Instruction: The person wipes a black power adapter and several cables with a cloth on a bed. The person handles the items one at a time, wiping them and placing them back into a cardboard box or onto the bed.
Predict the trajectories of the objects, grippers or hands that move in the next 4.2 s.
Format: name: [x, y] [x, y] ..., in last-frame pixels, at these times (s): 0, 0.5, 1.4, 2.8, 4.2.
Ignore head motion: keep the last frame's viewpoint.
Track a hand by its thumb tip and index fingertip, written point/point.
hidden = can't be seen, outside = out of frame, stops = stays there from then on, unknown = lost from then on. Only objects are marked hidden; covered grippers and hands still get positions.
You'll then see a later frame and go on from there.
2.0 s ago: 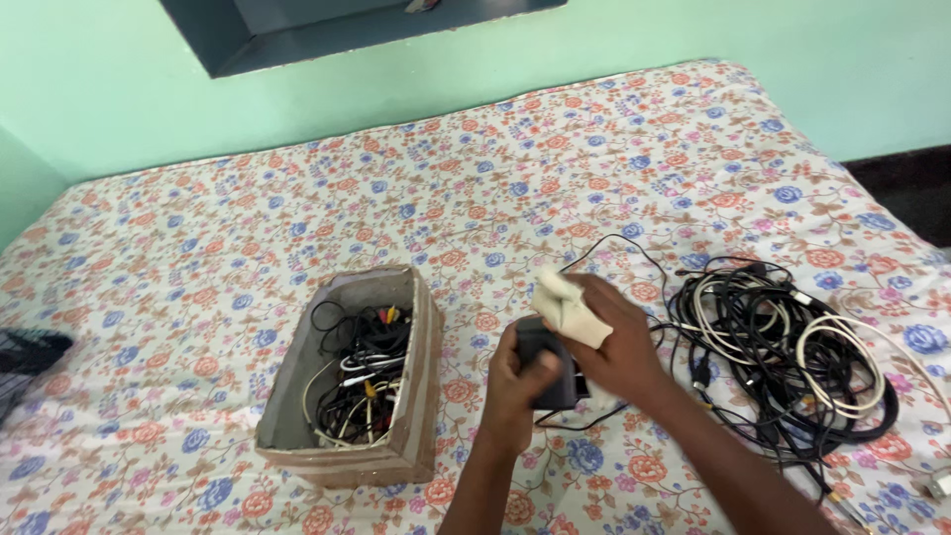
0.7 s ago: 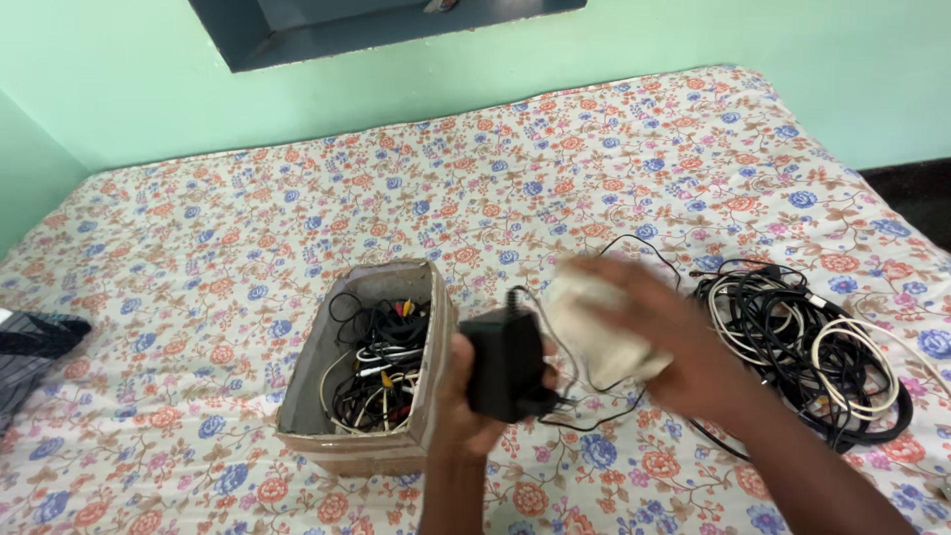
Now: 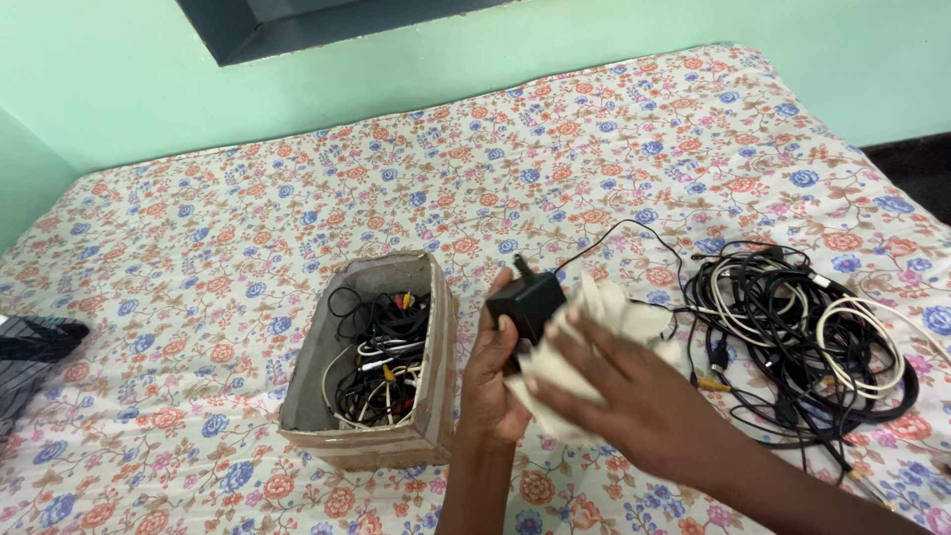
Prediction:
black power adapter with cord: [528, 305] [519, 299] [502, 310] [487, 303] hidden
cream wiping cloth: [594, 342] [552, 342] [591, 317] [639, 316] [616, 330]
left hand: [508, 315]/[509, 269] [491, 319]/[514, 283] [503, 322]/[469, 276] [515, 323]/[462, 283] [593, 384]/[567, 322]
right hand: [600, 396]/[529, 375] [569, 373]/[520, 337] [598, 339]/[596, 274] [630, 333]/[636, 285] [520, 441]/[528, 363]

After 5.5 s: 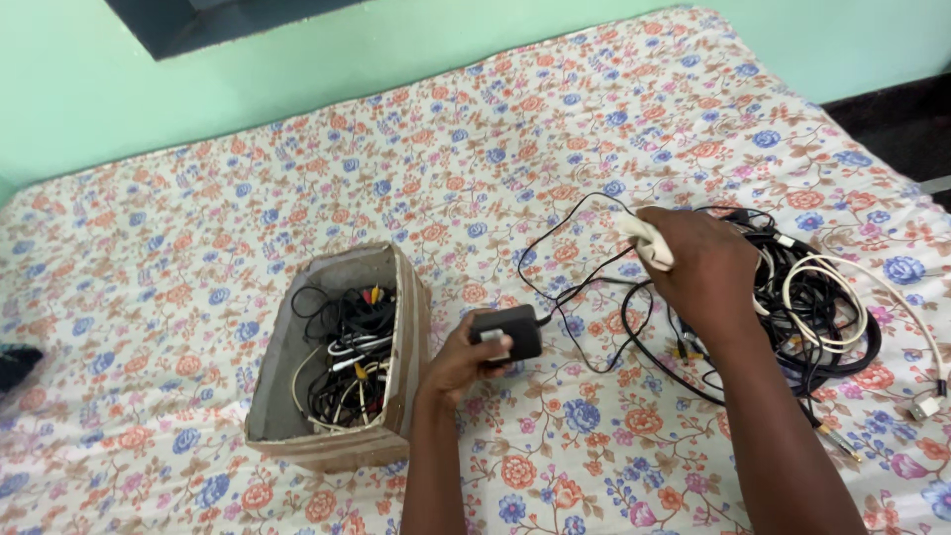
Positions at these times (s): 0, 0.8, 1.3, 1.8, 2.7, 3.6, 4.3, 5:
black power adapter with cord: [505, 334] [493, 372] [496, 384] [478, 374] [476, 379] [525, 283] [546, 324] [453, 361]
cream wiping cloth: [646, 239] [603, 243] [507, 307] [583, 263] [605, 256] [522, 360] [670, 291] [629, 287]
left hand: [507, 343]/[496, 319] [478, 299]/[499, 310] [511, 322]/[516, 313] [470, 304]/[486, 305] [467, 307]/[480, 294] [538, 355]/[540, 367] [521, 335]/[536, 327] [553, 368]/[544, 346]
right hand: [639, 244]/[642, 217] [612, 244]/[588, 234] [486, 342]/[505, 255] [570, 287]/[572, 246] [608, 273]/[592, 233] [509, 383]/[503, 320] [602, 298]/[607, 275] [604, 280]/[618, 253]

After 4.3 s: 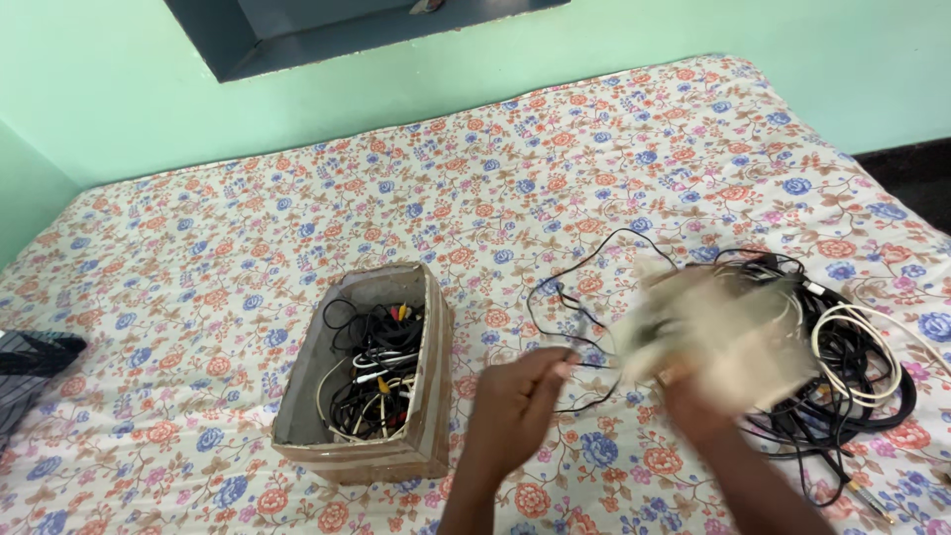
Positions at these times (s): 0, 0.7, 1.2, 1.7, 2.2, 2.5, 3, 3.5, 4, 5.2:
black power adapter with cord: [584, 357] [494, 385] [495, 387] [500, 396] [501, 392] [500, 398] [502, 385] [501, 386] [569, 394] [487, 387]
cream wiping cloth: [710, 334] [671, 328] [794, 291] [662, 301] [613, 426] [640, 353] [655, 371] [673, 320] [657, 309] [787, 251]
left hand: [560, 365]/[574, 359] [593, 400]/[585, 378] [571, 379]/[587, 380] [615, 408]/[616, 417] [579, 426]/[589, 424] [606, 417]/[610, 425] [585, 393]/[592, 398] [598, 426]/[597, 406] [532, 368]/[557, 382] [561, 360]/[571, 385]
right hand: [641, 336]/[647, 313] [646, 318]/[661, 293] [883, 301]/[845, 258] [644, 322]/[648, 302] [582, 440]/[596, 365] [629, 366]/[621, 341] [621, 388]/[634, 325] [650, 345]/[661, 323] [648, 321]/[640, 312] [811, 243]/[793, 239]

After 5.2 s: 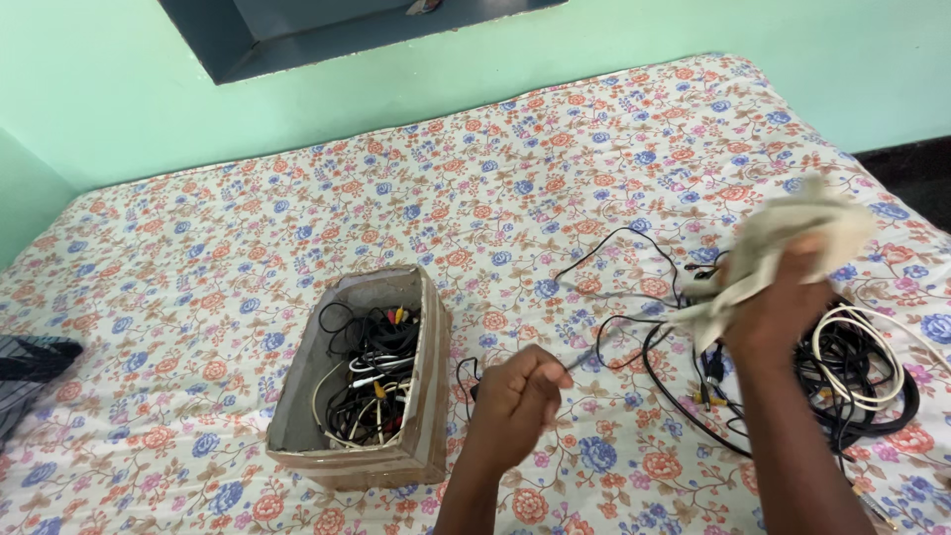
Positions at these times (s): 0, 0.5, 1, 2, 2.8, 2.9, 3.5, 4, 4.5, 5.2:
black power adapter with cord: [478, 391] [487, 392] [506, 425] [514, 419] [574, 379] [578, 375] [512, 417] [485, 401] [526, 416] [562, 347]
cream wiping cloth: [780, 250] [592, 358] [722, 204] [763, 243] [642, 269] [611, 286] [809, 252] [589, 307] [727, 256] [706, 269]
left hand: [552, 362]/[563, 388] [580, 364]/[594, 354] [534, 323]/[542, 353] [521, 321]/[530, 347] [555, 362]/[544, 364] [565, 361]/[543, 341] [507, 347]/[516, 354] [574, 360]/[580, 369] [531, 346]/[538, 356] [546, 353]/[554, 359]
right hand: [804, 241]/[787, 237] [565, 363]/[576, 317] [696, 209]/[684, 213] [776, 242]/[754, 229] [621, 282]/[637, 267] [596, 297]/[617, 277] [866, 219]/[806, 210] [584, 320]/[585, 309] [723, 262]/[698, 249] [722, 245]/[687, 250]

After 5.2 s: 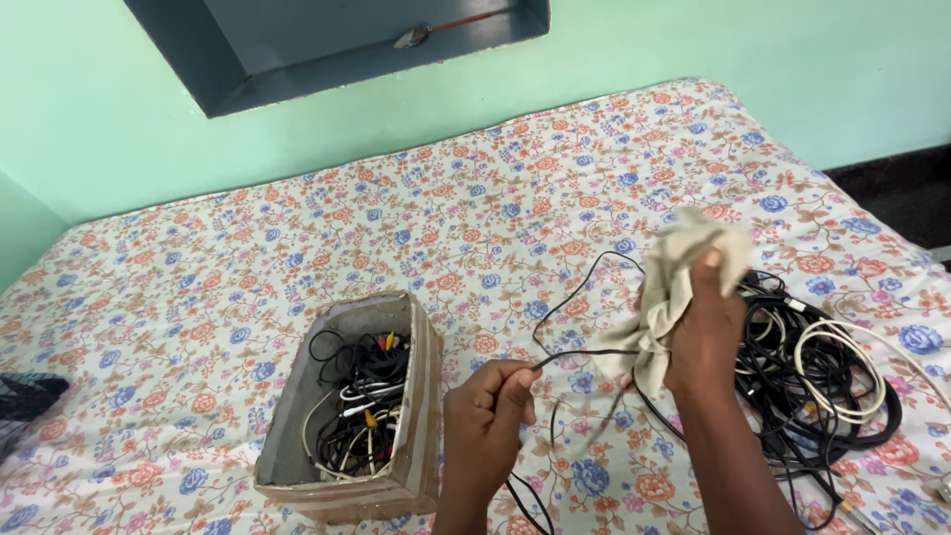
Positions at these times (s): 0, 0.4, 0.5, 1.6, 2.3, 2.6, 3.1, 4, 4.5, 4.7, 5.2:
black power adapter with cord: [544, 364] [518, 444] [506, 439] [549, 450] [476, 423] [483, 422] [481, 422] [501, 411] [485, 412] [485, 415] [502, 442]
cream wiping cloth: [681, 282] [549, 356] [596, 331] [554, 375] [658, 329] [567, 347] [777, 265] [643, 150] [620, 340] [556, 425] [662, 306]
left hand: [528, 370]/[537, 376] [524, 381]/[537, 396] [501, 373]/[520, 379] [537, 385]/[542, 371] [434, 370]/[437, 348] [430, 370]/[433, 349] [283, 374]/[282, 361] [500, 414]/[504, 436] [572, 384]/[585, 391] [585, 399]/[595, 403] [524, 385]/[540, 396]
right hand: [694, 259]/[663, 264] [531, 399]/[533, 339] [574, 371]/[574, 319] [565, 387]/[554, 328] [642, 356]/[617, 318] [560, 374]/[543, 337] [749, 248]/[756, 230] [660, 162]/[655, 139] [607, 358]/[578, 315] [555, 431]/[521, 401] [648, 303]/[654, 287]

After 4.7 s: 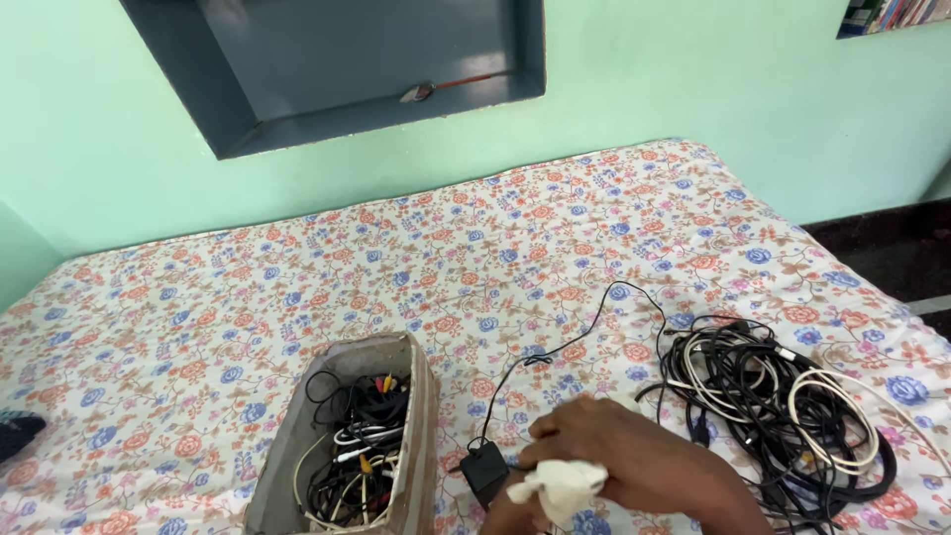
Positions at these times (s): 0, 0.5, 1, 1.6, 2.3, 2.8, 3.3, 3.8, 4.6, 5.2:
black power adapter with cord: [486, 471] [506, 502] [472, 475] [473, 477] [558, 417] [559, 426] [477, 470] [528, 502] [536, 500] [558, 510]
cream wiping cloth: [562, 486] [663, 362] [580, 418] [644, 334] [658, 327] [583, 373] [547, 384] [684, 313] [774, 324] [641, 313]
left hand: [588, 457]/[598, 461] [529, 441]/[545, 454] [559, 455]/[556, 460] [558, 429]/[563, 442] [539, 425]/[546, 437] [540, 433]/[548, 437] [554, 435]/[559, 433] [538, 415]/[549, 415] [544, 407]/[554, 405] [570, 427]/[585, 423]
right hand: [561, 492]/[526, 459] [649, 359]/[654, 342] [573, 454]/[563, 380] [627, 335]/[644, 318] [638, 335]/[662, 311] [557, 391]/[574, 347] [543, 396]/[552, 359] [645, 325]/[672, 303] [770, 286]/[763, 294] [621, 340]/[652, 293]

